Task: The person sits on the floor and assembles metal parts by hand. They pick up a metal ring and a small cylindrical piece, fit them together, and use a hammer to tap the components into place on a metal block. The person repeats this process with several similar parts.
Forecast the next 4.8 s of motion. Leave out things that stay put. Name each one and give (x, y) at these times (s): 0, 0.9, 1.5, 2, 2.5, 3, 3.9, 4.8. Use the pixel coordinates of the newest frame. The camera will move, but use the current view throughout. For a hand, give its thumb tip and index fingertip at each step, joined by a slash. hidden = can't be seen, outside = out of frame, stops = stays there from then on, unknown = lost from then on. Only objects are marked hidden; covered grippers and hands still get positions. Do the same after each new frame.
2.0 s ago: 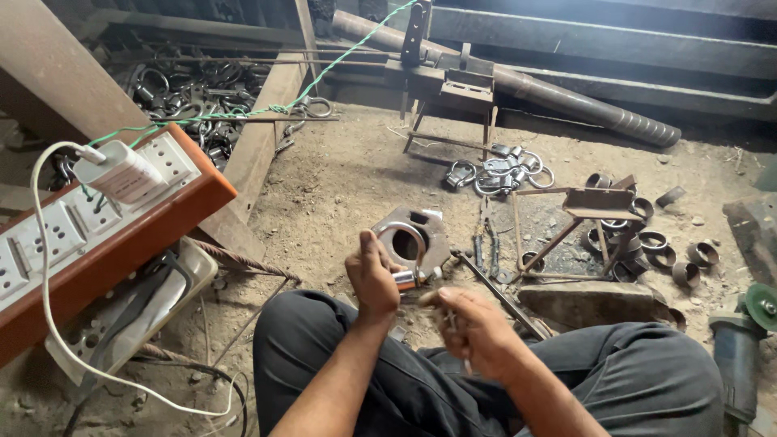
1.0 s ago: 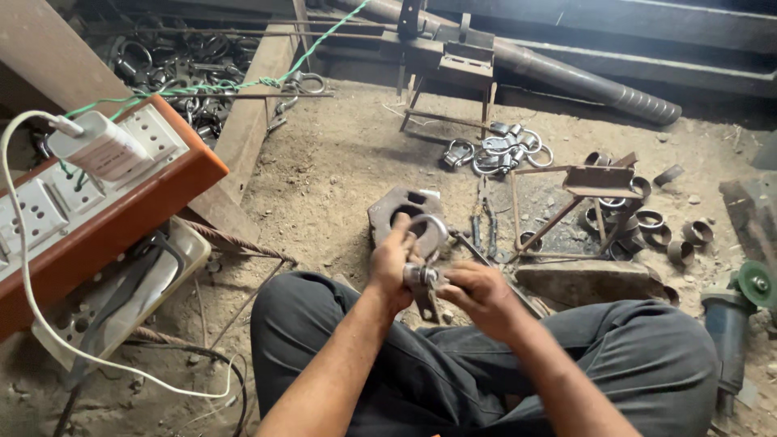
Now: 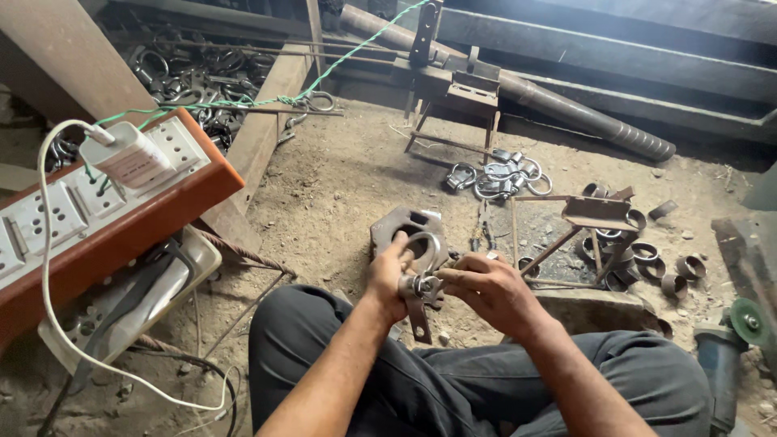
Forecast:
steel ring shackle with flat strap: (419, 282) (413, 265) (422, 282) (415, 266) (412, 274) (447, 277) (420, 293) (419, 286)
small steel wrench: (461, 274) (435, 325) (460, 279) (437, 313) (460, 307) (469, 291) (468, 305) (446, 311)
left hand: (396, 241)/(413, 252) (376, 224)/(395, 258) (407, 228)/(418, 249) (387, 223)/(403, 258) (379, 223)/(391, 260) (451, 267)/(434, 278) (409, 243)/(406, 265) (390, 233)/(396, 258)
right hand: (448, 291)/(437, 274) (433, 312)/(417, 296) (450, 298)/(441, 274) (438, 305)/(424, 305) (432, 320)/(441, 296) (454, 297)/(448, 297) (453, 307)/(451, 294) (447, 305)/(445, 324)

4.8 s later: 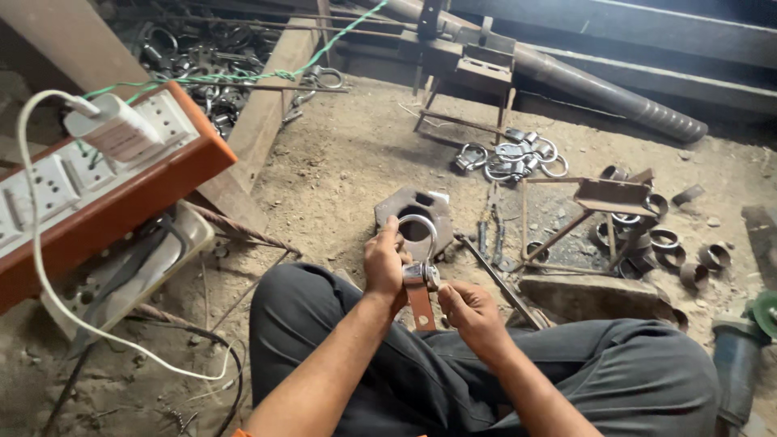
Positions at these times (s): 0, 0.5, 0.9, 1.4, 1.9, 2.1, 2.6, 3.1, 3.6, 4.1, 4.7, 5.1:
steel ring shackle with flat strap: (416, 269) (409, 261) (409, 259) (413, 261) (410, 267) (409, 268) (415, 269) (410, 260) (433, 268) (434, 261) (441, 268) (471, 268)
small steel wrench: (444, 295) (432, 296) (432, 299) (437, 294) (431, 292) (429, 297) (431, 295) (451, 287) (457, 294) (464, 301) stops
left hand: (389, 215)/(395, 241) (374, 214)/(388, 247) (375, 211)/(397, 237) (385, 213)/(395, 245) (377, 216)/(391, 252) (376, 218)/(394, 255) (399, 227)/(404, 264) (372, 212)/(377, 247) (446, 255)/(427, 275) (433, 243)/(424, 271) (442, 247)/(446, 269) (482, 256)/(477, 258)
right hand: (445, 289)/(443, 308) (436, 288)/(414, 288) (434, 288)/(409, 289) (428, 295)/(414, 306) (434, 292)/(412, 290) (432, 293)/(410, 300) (420, 303)/(409, 295) (442, 278)/(453, 258) (457, 272)/(450, 266) (495, 259)/(476, 257) (452, 271)/(448, 255) (476, 269)/(489, 233)

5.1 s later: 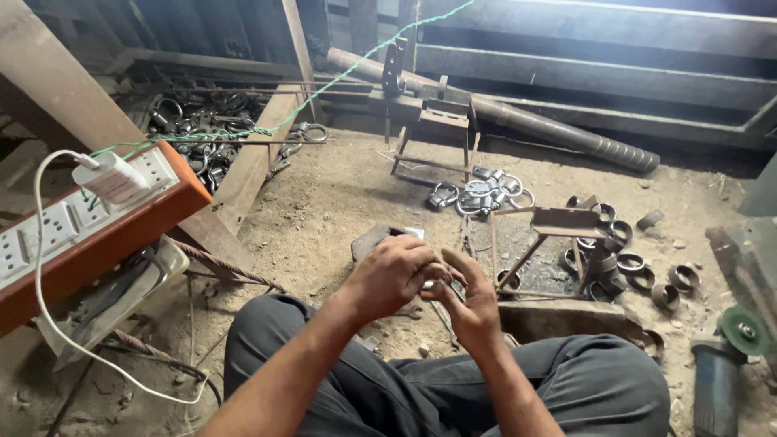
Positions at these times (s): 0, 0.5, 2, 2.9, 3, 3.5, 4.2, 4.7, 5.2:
steel ring shackle with flat strap: (430, 282) (435, 269) (430, 237) (444, 266) (436, 266) (410, 248) (407, 264) (420, 278) (471, 195)
left hand: (437, 269)/(434, 272) (453, 254)/(447, 251) (397, 282)/(404, 280) (367, 268)/(380, 265) (370, 270)/(381, 266) (352, 254)/(354, 247) (376, 252)/(389, 249) (435, 318)/(434, 313) (397, 289)/(402, 291)
right hand: (435, 282)/(446, 249) (482, 281)/(473, 250) (458, 211)/(464, 204) (466, 258)/(466, 253) (466, 257)/(463, 253) (431, 270)/(432, 273) (449, 278)/(445, 277) (442, 291)/(431, 292) (461, 247)/(452, 248)

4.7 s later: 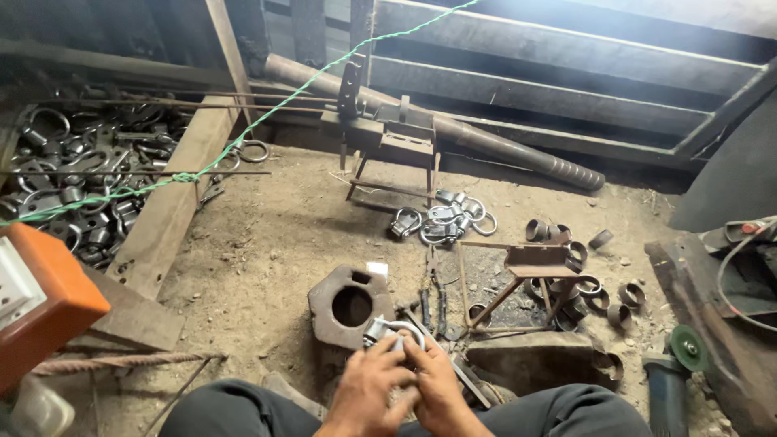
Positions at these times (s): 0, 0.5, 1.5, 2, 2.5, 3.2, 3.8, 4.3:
steel ring shackle with flat strap: (391, 335) (441, 229) (489, 216) stops
small steel wrench: (416, 367) (416, 367) hidden hidden hidden hidden (421, 359) (401, 352)
second steel ring shackle with strap: (210, 193) (210, 193) (210, 193) (225, 233) (342, 358) outside (330, 386) (319, 394)
left hand: (412, 386)/(410, 377) (363, 341)/(368, 342) (236, 249)/(198, 238) (233, 259)/(224, 250) (338, 330)/(341, 320) (315, 344)/(342, 369) (325, 306)/(342, 341) (310, 304)/(329, 343)
right hand: (413, 338)/(401, 339) (434, 290)/(422, 288) (371, 360)/(372, 346) (374, 361)/(378, 348) (352, 365)/(359, 323) (394, 356)/(367, 375) (420, 341)/(421, 345) (414, 352)/(409, 355)

